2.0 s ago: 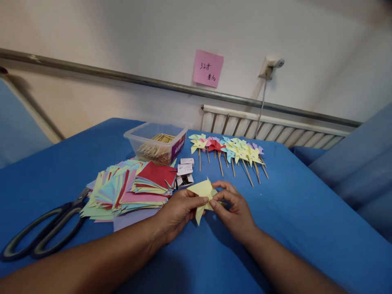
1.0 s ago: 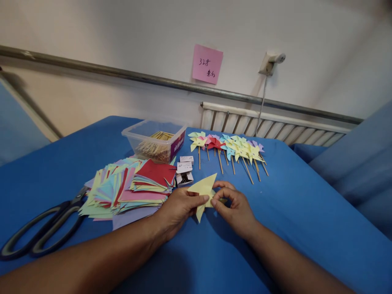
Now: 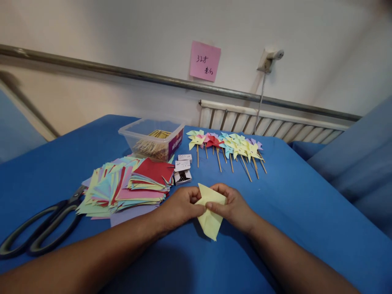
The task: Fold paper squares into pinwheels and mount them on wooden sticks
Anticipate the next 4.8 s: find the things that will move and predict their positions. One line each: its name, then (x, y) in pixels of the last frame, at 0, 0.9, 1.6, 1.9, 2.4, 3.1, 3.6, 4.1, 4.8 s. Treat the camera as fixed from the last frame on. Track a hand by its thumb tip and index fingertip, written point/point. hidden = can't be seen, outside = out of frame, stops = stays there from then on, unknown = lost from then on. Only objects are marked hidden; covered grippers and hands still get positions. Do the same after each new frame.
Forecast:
yellow paper pinwheel: (209, 209) (206, 200) (201, 195) (199, 196) (201, 193) (201, 197) (202, 197) (202, 197) (208, 216)
left hand: (209, 211)/(211, 206) (208, 198)/(210, 192) (203, 191)/(206, 186) (202, 190)/(206, 185) (206, 192)/(203, 189) (208, 195)/(203, 192) (209, 198)/(204, 193) (209, 198)/(203, 194) (206, 216)/(208, 204)
right hand: (206, 205)/(209, 195) (209, 197)/(211, 188) (209, 205)/(207, 205) (208, 213)/(198, 210) (210, 199)/(212, 204) (208, 204)/(211, 208) (208, 204)/(211, 209) (207, 202)/(211, 207) (206, 211)/(209, 196)

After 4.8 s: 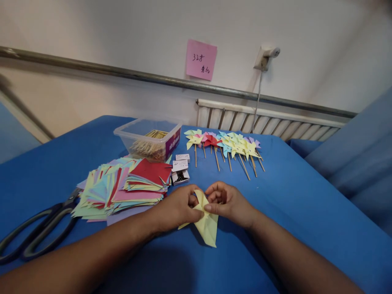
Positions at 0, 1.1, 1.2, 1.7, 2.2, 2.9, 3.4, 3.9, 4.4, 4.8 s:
yellow paper pinwheel: (206, 216) (204, 215) (204, 213) (214, 180) (214, 181) (205, 176) (208, 178) stops
left hand: (204, 216)/(206, 203) (205, 213)/(207, 192) (205, 213)/(207, 191) (216, 178)/(214, 171) (216, 180)/(214, 173) (207, 176)/(207, 169) (211, 179)/(204, 170) (213, 181)/(205, 171) stops
right hand: (204, 211)/(207, 195) (203, 212)/(206, 189) (202, 212)/(206, 189) (219, 174)/(226, 172) (217, 175)/(222, 173) (212, 185)/(211, 187) (212, 184)/(215, 189) (214, 182)/(219, 189) stops

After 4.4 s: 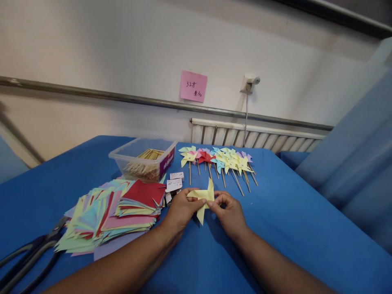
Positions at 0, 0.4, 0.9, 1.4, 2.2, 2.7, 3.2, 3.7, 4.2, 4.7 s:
yellow paper pinwheel: (205, 199) (204, 199) (205, 200) (206, 202) (210, 200) (209, 201) (210, 201) (201, 186) (170, 164) (174, 168)
left hand: (208, 200)/(201, 191) (208, 201)/(201, 192) (208, 203)/(201, 193) (208, 203)/(202, 192) (213, 201)/(207, 203) (209, 200)/(206, 202) (213, 204)/(208, 204) (201, 190)/(196, 191) (172, 166)/(168, 169) (176, 170)/(174, 172)
right hand: (209, 202)/(214, 209) (209, 203)/(215, 210) (208, 205)/(216, 210) (215, 195)/(216, 198) (211, 200)/(217, 194) (215, 197)/(215, 194) (210, 200)/(215, 194) (219, 192)/(216, 194) (176, 199)/(173, 200) (175, 196)/(173, 193)

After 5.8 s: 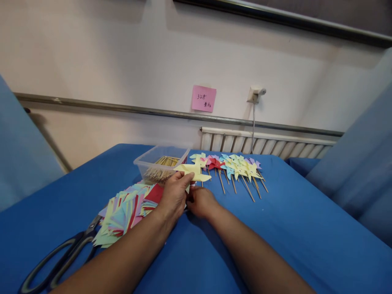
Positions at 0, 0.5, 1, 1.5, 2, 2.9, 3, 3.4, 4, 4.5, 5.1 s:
yellow paper pinwheel: (194, 173) (193, 171) (193, 173) (205, 182) (206, 183) (210, 189) (211, 189) (211, 189) (210, 188) stops
left hand: (195, 173)/(192, 176) (195, 172)/(190, 174) (196, 173)/(193, 176) (207, 183)/(203, 187) (208, 185)/(204, 189) (212, 190)/(207, 193) stops
right hand: (188, 200)/(188, 200) (191, 201)/(190, 204) (202, 194)/(201, 197) (223, 211)/(220, 209) (215, 212)/(213, 209) (216, 206)/(214, 206) (214, 207)/(213, 206) (214, 207)/(214, 206) (214, 207)/(215, 207) (217, 206)/(214, 202) (220, 206)/(218, 208)

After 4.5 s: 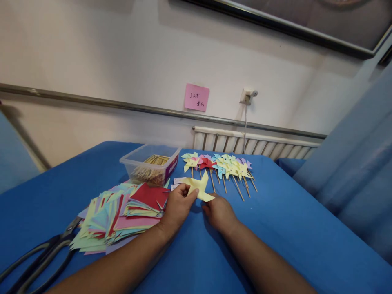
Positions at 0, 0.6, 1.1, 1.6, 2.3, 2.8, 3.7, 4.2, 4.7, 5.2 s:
small metal thumbtack: hidden hidden hidden (206, 194) (205, 195) hidden hidden hidden (212, 207) hidden
right hand: (206, 207)/(204, 202) (209, 206)/(207, 209) (212, 200)/(210, 200) (209, 192)/(209, 191) (208, 195)/(204, 197) (212, 205)/(210, 207) (209, 204)/(209, 207) (212, 204)/(210, 207) (217, 206)/(215, 205) (212, 205)/(212, 207)

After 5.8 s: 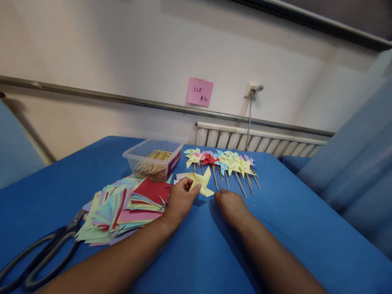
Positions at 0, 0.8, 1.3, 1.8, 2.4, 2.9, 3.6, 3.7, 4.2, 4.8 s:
left hand: (200, 186)/(197, 188) (201, 186)/(197, 188) (201, 187)/(198, 188) (201, 187)/(198, 189) (205, 190)/(201, 192) (206, 191)/(204, 191) stops
right hand: (220, 201)/(218, 203) (221, 203)/(217, 202) (222, 202)/(219, 204) (221, 192)/(218, 194) (207, 193)/(209, 195) stops

